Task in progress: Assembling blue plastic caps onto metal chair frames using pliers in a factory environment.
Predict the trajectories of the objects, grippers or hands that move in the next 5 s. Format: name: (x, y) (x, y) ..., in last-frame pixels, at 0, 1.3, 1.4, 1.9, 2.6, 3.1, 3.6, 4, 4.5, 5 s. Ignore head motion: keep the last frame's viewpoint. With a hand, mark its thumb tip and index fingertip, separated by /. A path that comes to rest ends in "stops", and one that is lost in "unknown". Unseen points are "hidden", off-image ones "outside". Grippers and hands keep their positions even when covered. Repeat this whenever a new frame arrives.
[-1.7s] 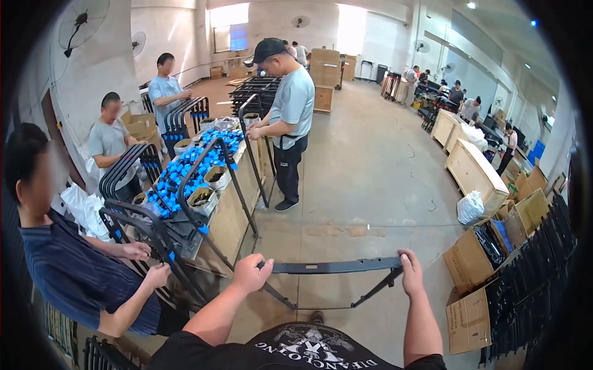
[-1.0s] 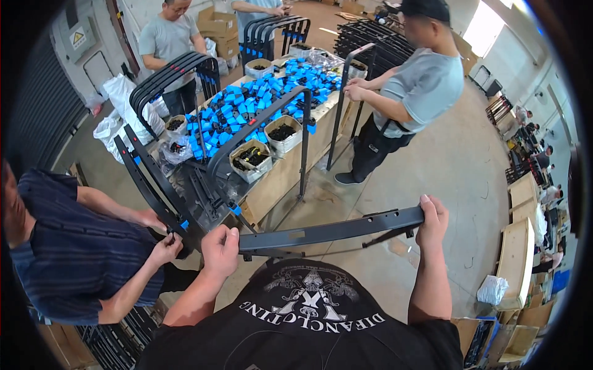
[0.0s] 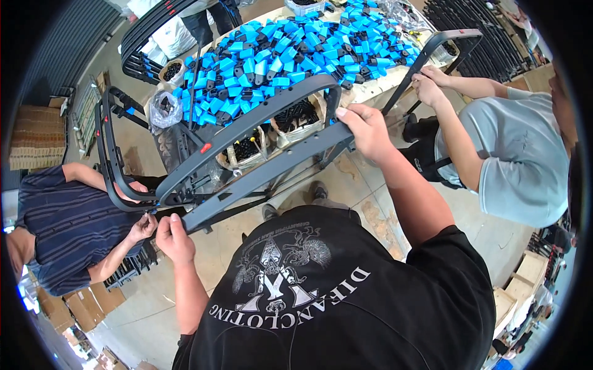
black U-shaped metal chair frame: (269, 172) (263, 157) (265, 156) (264, 155) (271, 151) (266, 157) stops
handful of small black bolts and nuts: hidden hidden hidden hidden hidden (334, 173) (352, 182) (358, 185) (307, 162) (342, 197)
left hand: (173, 214)/(179, 230) (183, 195)/(170, 190) (183, 194)/(170, 190) (182, 195)/(170, 191) (179, 198)/(169, 195) (251, 166)/(248, 161) (249, 141)/(246, 138) (243, 140)/(237, 137) (306, 164)/(302, 153) (227, 102)/(209, 92)
right hand: (340, 111)/(345, 126) (290, 119)/(290, 109) (286, 113)/(286, 103) (283, 106)/(281, 97) (297, 117)/(297, 125) (329, 165)/(320, 160) (354, 183)/(346, 180) (356, 180)/(349, 177) (305, 145)/(297, 155) (334, 178)/(339, 192)

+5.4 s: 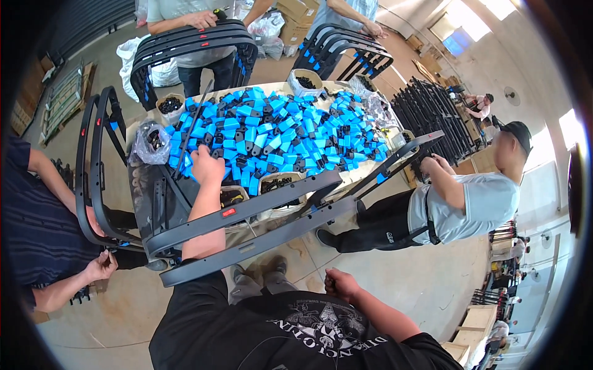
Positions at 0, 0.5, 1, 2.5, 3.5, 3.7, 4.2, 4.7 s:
blue and black plastic cap: hidden (276, 234) (327, 235) (358, 250) (339, 248) (329, 244) (323, 234) (322, 232)
blue and black plastic cap: hidden (258, 255) (308, 250) (346, 253) (332, 261) (321, 257) (317, 249) (316, 247)
handful of small black bolts and nuts: (332, 284) hidden hidden (344, 241) (343, 238) (337, 238) (334, 228) (337, 223)
left hand: (217, 161)/(207, 150) (269, 242)/(264, 226) (317, 253)/(314, 243) (359, 257)/(357, 243) (340, 248)/(334, 239) (332, 241)/(326, 234) (325, 233)/(319, 232) (323, 234)/(318, 229)
right hand: (327, 270)/(330, 278) (329, 241)/(330, 255) (331, 243)/(331, 246) (342, 231)/(335, 229) (341, 223)/(337, 230) (333, 225)/(328, 228) (329, 214)/(326, 223) (329, 213)/(330, 220)

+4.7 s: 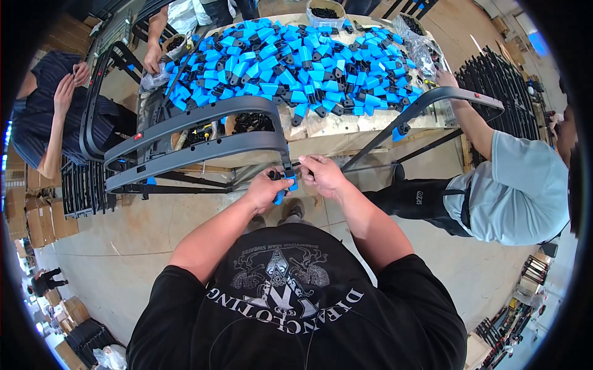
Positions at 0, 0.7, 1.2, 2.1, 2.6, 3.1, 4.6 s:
blue and black plastic cap: (279, 194) (266, 186) (268, 188) (271, 192) (272, 192) (271, 191) hidden
handful of small black bolts and nuts: (309, 173) (308, 183) (305, 192) hidden hidden hidden hidden
left hand: (291, 181)/(290, 174) (279, 186)/(276, 185) (294, 197)/(297, 187) (277, 166)/(279, 171) stops
right hand: (301, 158)/(302, 167) (312, 156)/(295, 174) (312, 163)/(287, 177) (292, 169)/(297, 166) stops

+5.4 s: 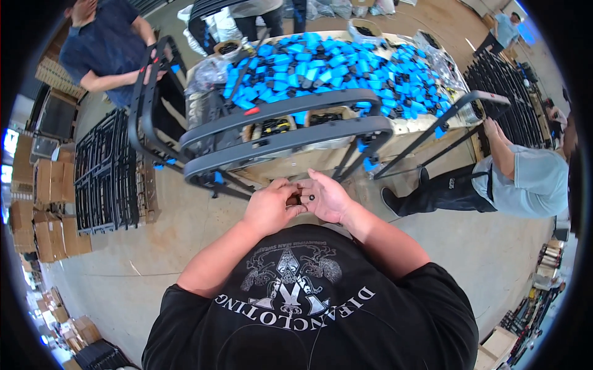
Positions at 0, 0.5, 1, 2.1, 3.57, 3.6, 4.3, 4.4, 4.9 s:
blue and black plastic cap: hidden hidden (209, 217) (208, 207) (210, 201) stops
handful of small black bolts and nuts: (306, 197) (248, 220) hidden hidden hidden hidden hidden (248, 214) (257, 219)
left hand: (302, 209)/(298, 192) (227, 219)/(223, 211) (204, 200)/(205, 196) (207, 196)/(211, 197) (218, 210)/(214, 195) (219, 210)/(214, 194) (229, 197)/(222, 198) stops
right hand: (312, 168)/(290, 185) (239, 209)/(236, 214) (219, 229)/(228, 223) (221, 211)/(225, 207) (224, 208)/(228, 202) (223, 209)/(229, 202) (233, 220)/(238, 211) (237, 221)/(243, 214) (248, 222)/(253, 221)

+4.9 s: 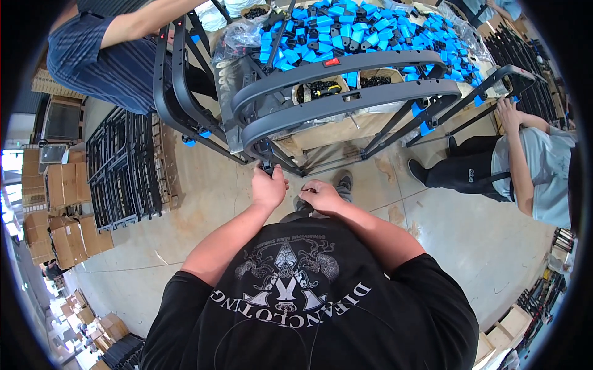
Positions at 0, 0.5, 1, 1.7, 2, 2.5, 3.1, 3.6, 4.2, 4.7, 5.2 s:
metal locking pliers: hidden hidden hidden hidden hidden hidden hidden hidden hidden (325, 119) (321, 200)
yellow and black screwdriver: (324, 91) (324, 91) (324, 91) (324, 91) (324, 91) (324, 91) (324, 91) (324, 91) hidden hidden (297, 176)
left hand: (279, 164)/(274, 167) (275, 180)/(261, 177) (288, 193)/(285, 182) (279, 177)/(268, 166) (280, 177)/(272, 167) (278, 177)/(270, 168) (278, 177)/(269, 166) (276, 179)/(267, 164) (277, 177)/(255, 158) (269, 190)/(251, 170) (303, 181)/(300, 172)
right hand: (300, 195)/(304, 193) (307, 168)/(299, 175) (298, 160)/(282, 173) (280, 167)/(279, 161) (279, 165)/(279, 164) (277, 156)/(281, 165) (277, 157)/(281, 165) (275, 154)/(280, 164) (333, 116)/(334, 123) (318, 130)/(318, 137) (330, 215)/(333, 205)

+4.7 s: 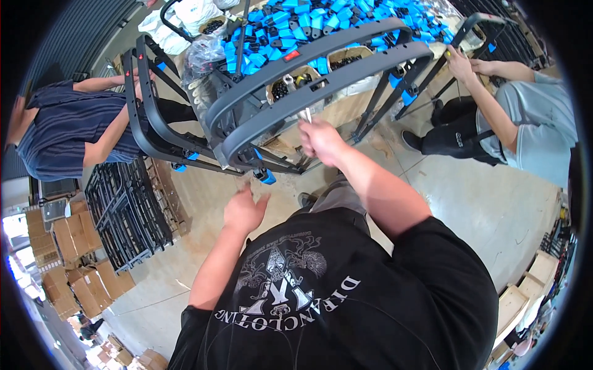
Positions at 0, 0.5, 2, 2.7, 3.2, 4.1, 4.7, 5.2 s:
metal locking pliers: (305, 113) (320, 194) (293, 169) (284, 172) (290, 196) (285, 195) (287, 196) (286, 203)
yellow and black screwdriver: hidden (292, 175) (253, 177) (253, 179) (257, 174) (253, 178) stops
left hand: (267, 196)/(246, 180) (297, 180)/(292, 171) (246, 180)/(241, 180) (245, 182)/(239, 180) (250, 179)/(245, 175) (250, 174)/(248, 176) stops
right hand: (301, 126)/(302, 132) (332, 206)/(334, 196) (290, 178)/(291, 177) (283, 182)/(286, 175) (272, 189)/(279, 189) (270, 186)/(276, 190) (274, 190)/(279, 192) (274, 187)/(281, 189)

